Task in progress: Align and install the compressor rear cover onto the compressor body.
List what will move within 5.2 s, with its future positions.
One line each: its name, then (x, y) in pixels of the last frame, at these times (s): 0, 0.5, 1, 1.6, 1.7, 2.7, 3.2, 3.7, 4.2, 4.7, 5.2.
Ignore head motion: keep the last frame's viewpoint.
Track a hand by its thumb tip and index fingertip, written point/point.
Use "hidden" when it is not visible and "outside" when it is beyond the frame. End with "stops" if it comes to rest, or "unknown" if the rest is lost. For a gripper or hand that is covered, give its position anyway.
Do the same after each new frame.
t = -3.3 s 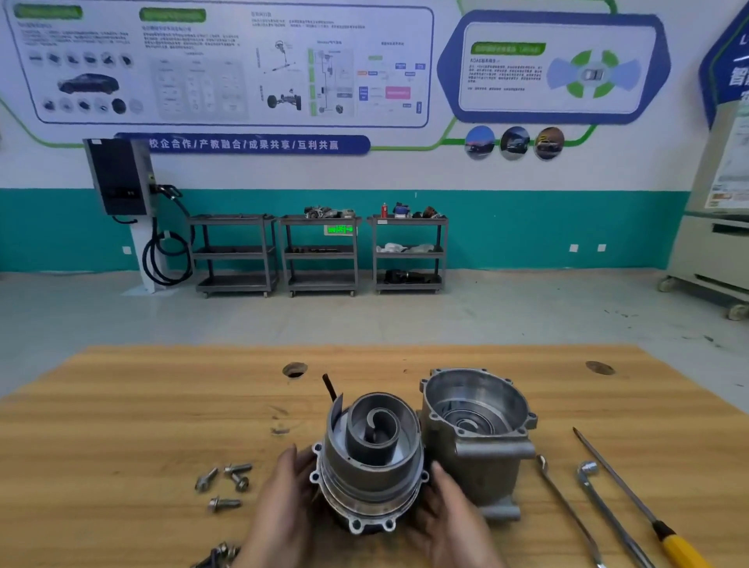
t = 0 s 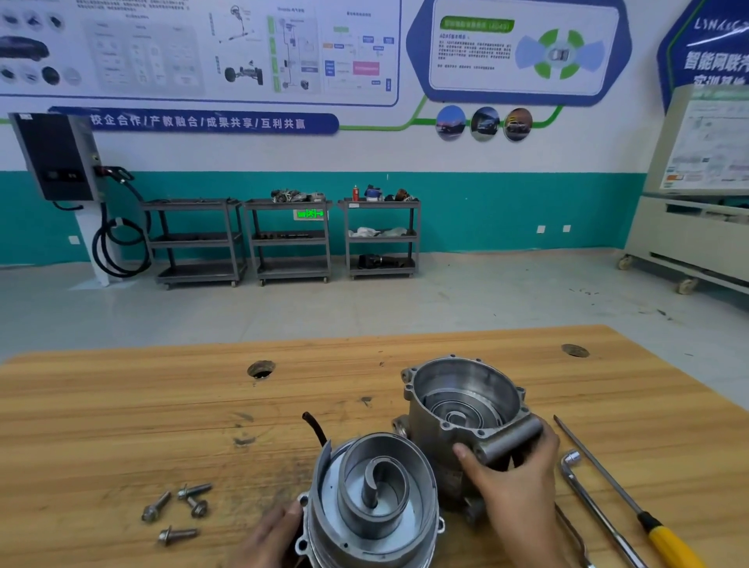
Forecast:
compressor body with spiral scroll: hidden (374, 502) (372, 552) stops
grey compressor rear cover with green cap: (463, 430) (473, 432) (492, 363) (407, 355) (397, 361) (428, 405) (433, 338) (423, 377) (425, 387) (414, 444) (392, 470)
right hand: (447, 452)/(514, 407) (480, 417)/(525, 386) (569, 318)/(555, 322) (520, 278)/(440, 299) (509, 275)/(424, 295) (475, 277)/(431, 335) (563, 274)/(436, 351) (554, 328)/(439, 437) (485, 499)/(463, 387) (470, 555)/(453, 454) outside/(424, 471)

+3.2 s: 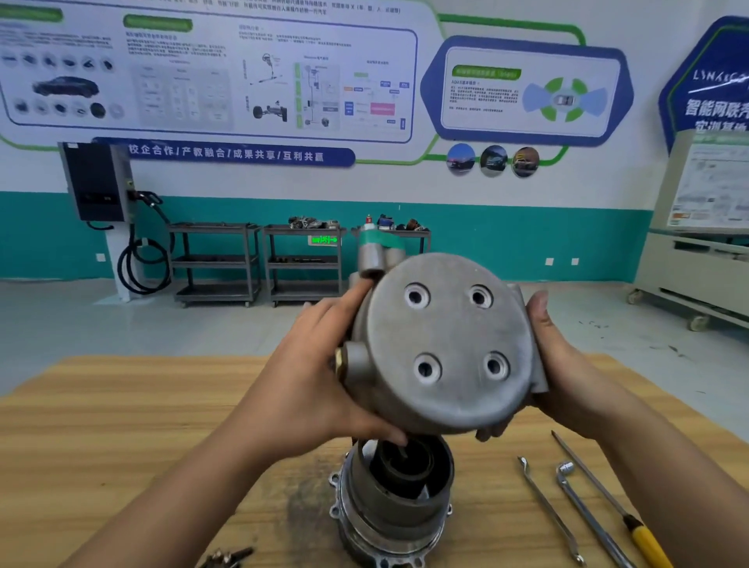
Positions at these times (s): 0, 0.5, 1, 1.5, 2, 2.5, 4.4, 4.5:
grey compressor rear cover with green cap: (442, 340) (435, 370) (437, 379) (428, 426) (409, 448) (420, 452) (475, 363) (471, 364)
left hand: (406, 443)/(379, 281) (410, 455)/(396, 289) (424, 460)/(407, 322) (410, 507)/(401, 364) (388, 543)/(378, 394) (404, 555)/(380, 391) (380, 328)/(472, 387) (379, 322)/(466, 384)
right hand: (537, 292)/(445, 349) (531, 331)/(446, 420) (479, 450)/(465, 379) (468, 498)/(456, 430) (452, 531)/(434, 442) (457, 543)/(447, 451) (503, 333)/(488, 385) (517, 336)/(497, 360)

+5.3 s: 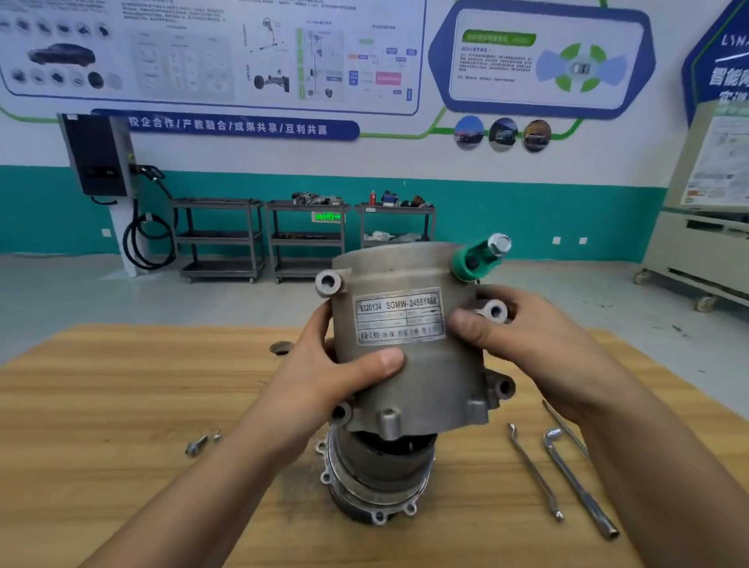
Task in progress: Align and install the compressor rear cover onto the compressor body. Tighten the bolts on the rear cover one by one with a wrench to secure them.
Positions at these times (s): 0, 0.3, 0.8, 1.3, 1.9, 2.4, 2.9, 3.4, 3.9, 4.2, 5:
grey compressor rear cover with green cap: (410, 340) (408, 358) (409, 378) (419, 384) (409, 402) (410, 410) (404, 411) (378, 420) (383, 425) (383, 423) (382, 429)
short silver flange bolt: (197, 445) (197, 445) (197, 445) (197, 445) (197, 445) (197, 445) (197, 445) (197, 445) (197, 445) (199, 444) (197, 412)
left hand: (401, 375)/(374, 293) (410, 433)/(364, 295) (416, 467)/(371, 335) (430, 472)/(387, 342) (415, 490)/(379, 365) (408, 479)/(383, 387) (415, 494)/(367, 392) (359, 487)/(332, 428) (192, 427)/(181, 412) (206, 442)/(193, 445) (228, 402)/(215, 397)
right hand: (449, 328)/(435, 306) (443, 408)/(441, 330) (445, 442)/(443, 351) (452, 448)/(452, 368) (441, 466)/(438, 374) (441, 472)/(435, 377) (424, 487)/(437, 382) (388, 509)/(425, 397) (393, 504)/(435, 399) (393, 498)/(429, 391) (386, 498)/(430, 390)

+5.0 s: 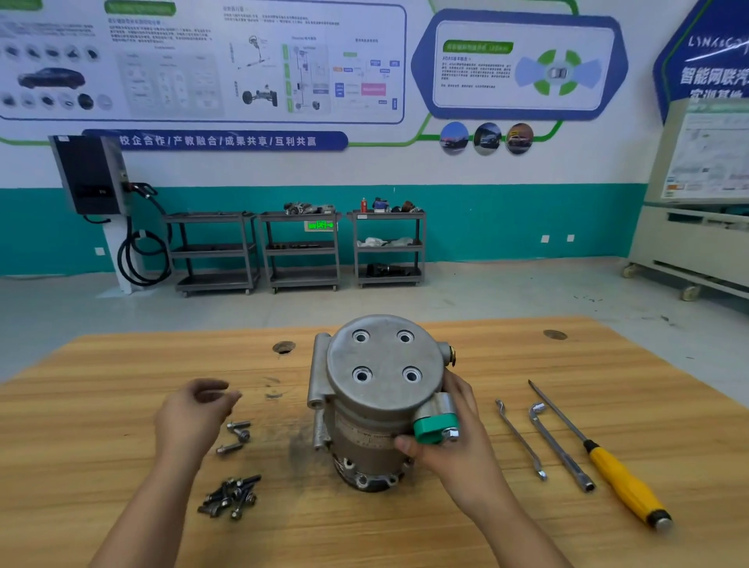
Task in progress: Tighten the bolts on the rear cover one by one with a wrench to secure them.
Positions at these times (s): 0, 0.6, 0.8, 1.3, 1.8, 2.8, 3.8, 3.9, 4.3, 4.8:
short silver flange bolt: (215, 395) (409, 363) (408, 365) (427, 371) stops
silver double ring wrench: (521, 439) (521, 439) (521, 439) (521, 439) (518, 417) (504, 317) (487, 338) (496, 350) (484, 442) (378, 417)
left hand: (240, 389)/(228, 385) (413, 369)/(428, 337) (410, 372)/(434, 335) (421, 395)/(390, 325) (425, 397)/(395, 326) (433, 392)/(398, 325) (435, 392)/(402, 326) (434, 391)/(401, 325) (436, 389)/(401, 325) (418, 407)/(392, 353)
right hand: (386, 448)/(422, 362) (387, 446)/(419, 360) (386, 445)/(419, 359) (438, 436)/(441, 364) (522, 420)/(519, 429) (528, 294)/(509, 297) (513, 313)/(496, 325) (521, 332)/(504, 343) (480, 435)/(455, 401) (400, 384)/(388, 364)

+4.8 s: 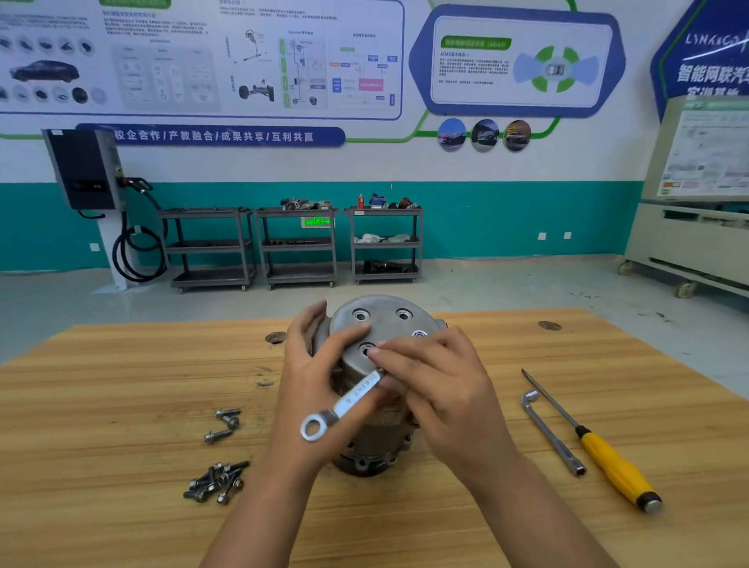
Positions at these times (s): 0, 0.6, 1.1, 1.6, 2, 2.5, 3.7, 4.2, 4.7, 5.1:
silver double ring wrench: (360, 390) (355, 293) (424, 294) (475, 371) (397, 405) (407, 291) (330, 333) (456, 323) (365, 410) (344, 305)
left hand: (405, 386)/(379, 332) (363, 361)/(370, 349) (365, 371)/(363, 352) (372, 370)/(368, 351) (379, 366)/(372, 348) (371, 368)/(369, 352) stops
right hand: (385, 361)/(374, 341) (375, 300)/(384, 314) (408, 303)/(424, 299) (449, 348)/(452, 343) (424, 357)/(411, 327) (398, 304)/(414, 317) (369, 329)/(385, 319) (420, 315)/(432, 297) (416, 381)/(402, 349) (373, 309)/(390, 306)

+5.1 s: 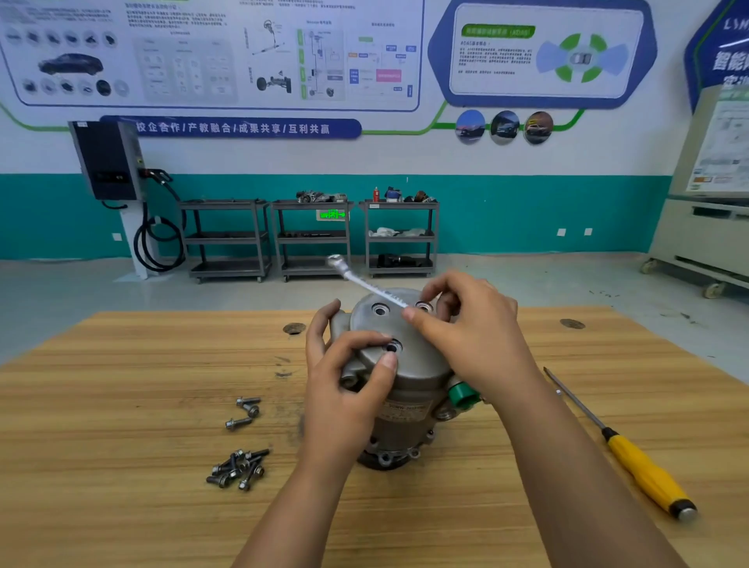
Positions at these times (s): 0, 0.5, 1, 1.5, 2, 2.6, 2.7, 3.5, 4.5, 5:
silver double ring wrench: (386, 295) (526, 378) (364, 340) (515, 339) (376, 351) (516, 337) (528, 376) (430, 285) (406, 288) (494, 409)
right hand: (398, 301)/(417, 299) (473, 347)/(482, 322) (395, 321)/(393, 316) (459, 325)/(459, 297) (410, 344)/(423, 336) (488, 324)/(492, 307) (494, 357)/(498, 336) (427, 292)/(442, 278) (407, 292)/(418, 289) (459, 380)/(458, 341)

